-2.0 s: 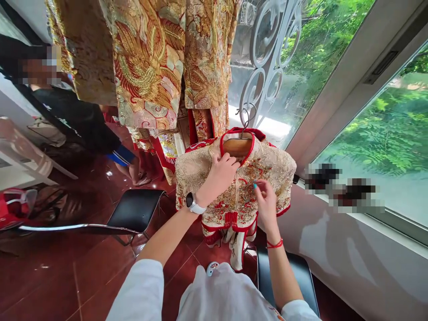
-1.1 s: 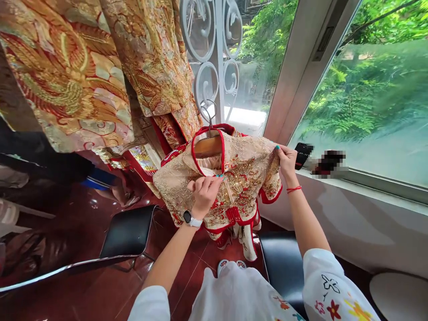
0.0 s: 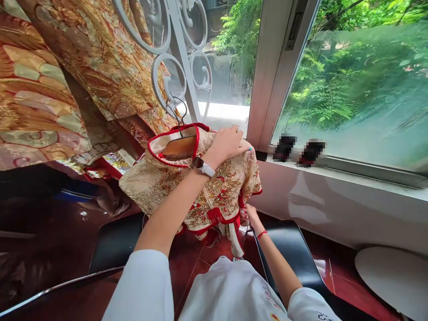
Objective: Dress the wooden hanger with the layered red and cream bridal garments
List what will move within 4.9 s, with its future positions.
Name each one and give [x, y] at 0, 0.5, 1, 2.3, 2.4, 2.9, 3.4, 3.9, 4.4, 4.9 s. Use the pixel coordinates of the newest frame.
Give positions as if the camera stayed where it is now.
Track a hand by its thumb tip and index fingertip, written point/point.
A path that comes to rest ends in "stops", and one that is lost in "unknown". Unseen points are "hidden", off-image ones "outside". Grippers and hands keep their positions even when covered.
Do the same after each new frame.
cream embroidered jacket: [194, 183] [200, 177] [203, 175] [196, 188] [207, 180] [205, 177] [212, 178] [207, 175] [203, 179] [195, 186]
left hand: [245, 147]/[240, 143] [244, 134]/[237, 144] [243, 142]/[244, 145] unknown

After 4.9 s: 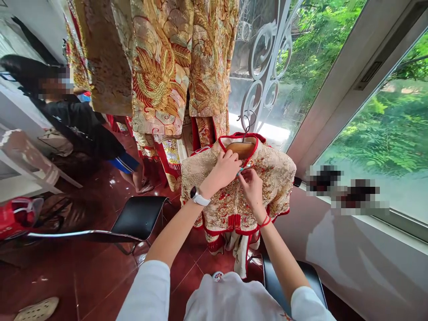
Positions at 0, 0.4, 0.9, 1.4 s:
cream embroidered jacket: [237, 185] [238, 185] [240, 184] [252, 187]
left hand: [240, 167]/[238, 167] [238, 166]/[238, 167] [235, 169]/[238, 169] [203, 156]/[209, 153]
right hand: [239, 173]/[241, 175] [238, 175]/[241, 184] [237, 219]/[242, 226] [255, 236]/[257, 245]

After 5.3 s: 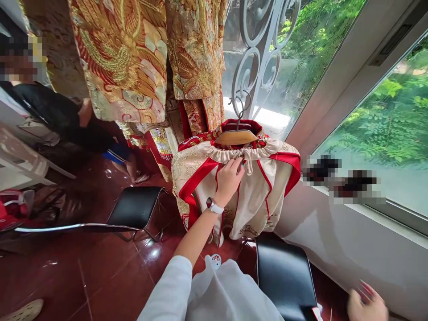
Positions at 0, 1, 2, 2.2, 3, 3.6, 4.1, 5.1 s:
left hand: [240, 169]/[243, 162] [238, 169]/[239, 170] [228, 181]/[233, 171] [229, 214]/[235, 206] [217, 204]/[222, 193] [243, 188]/[244, 193] [221, 187]/[223, 190] [194, 190]/[186, 197]
right hand: [336, 270]/[337, 265] [241, 168]/[242, 173] [238, 208]/[239, 215] [249, 200]/[249, 201] [255, 183]/[249, 171] [261, 228]/[259, 218] [252, 181]/[257, 187] [288, 177]/[298, 184]

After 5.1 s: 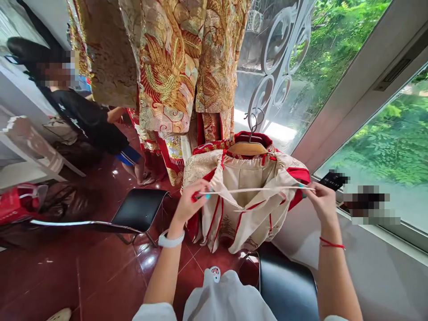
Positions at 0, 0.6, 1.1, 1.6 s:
cream skirt with red trim: [242, 198] [244, 199] [250, 200] [245, 218]
left hand: [209, 194]/[201, 200] [231, 170]/[217, 154] [212, 156]/[215, 151] [223, 177]/[225, 167]
right hand: [297, 187]/[307, 195] [278, 167]/[290, 154] [292, 167]/[288, 168] [271, 211]/[265, 207]

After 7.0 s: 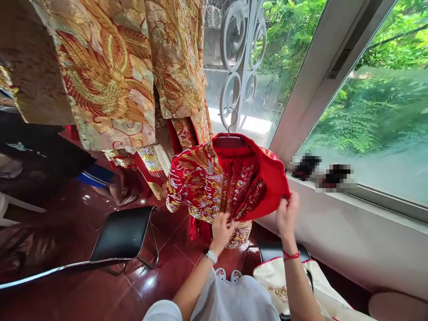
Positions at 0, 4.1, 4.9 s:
red embroidered skirt: [224, 232] [229, 188] [235, 186]
left hand: [229, 218]/[228, 214] [225, 242]/[229, 234] [204, 195]/[205, 201]
right hand: [282, 197]/[279, 192] [230, 179]/[230, 177] [268, 187]/[266, 188]

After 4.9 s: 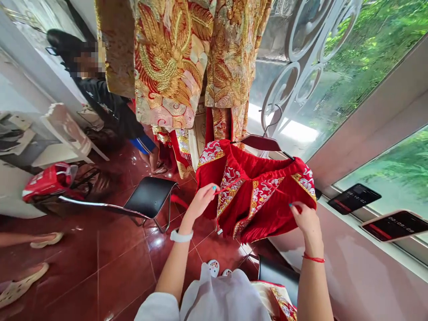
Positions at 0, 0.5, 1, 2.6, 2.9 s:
red embroidered skirt: [254, 192] [248, 186] [246, 187] [239, 217] [237, 242]
left hand: [220, 191]/[220, 196] [249, 168]/[246, 174] [247, 179]/[241, 186] [198, 186]/[204, 179] [191, 241]/[202, 243]
right hand: [291, 205]/[289, 206] [249, 173]/[247, 176] [249, 188]/[249, 192] [280, 206]/[277, 208] [273, 232]/[269, 231]

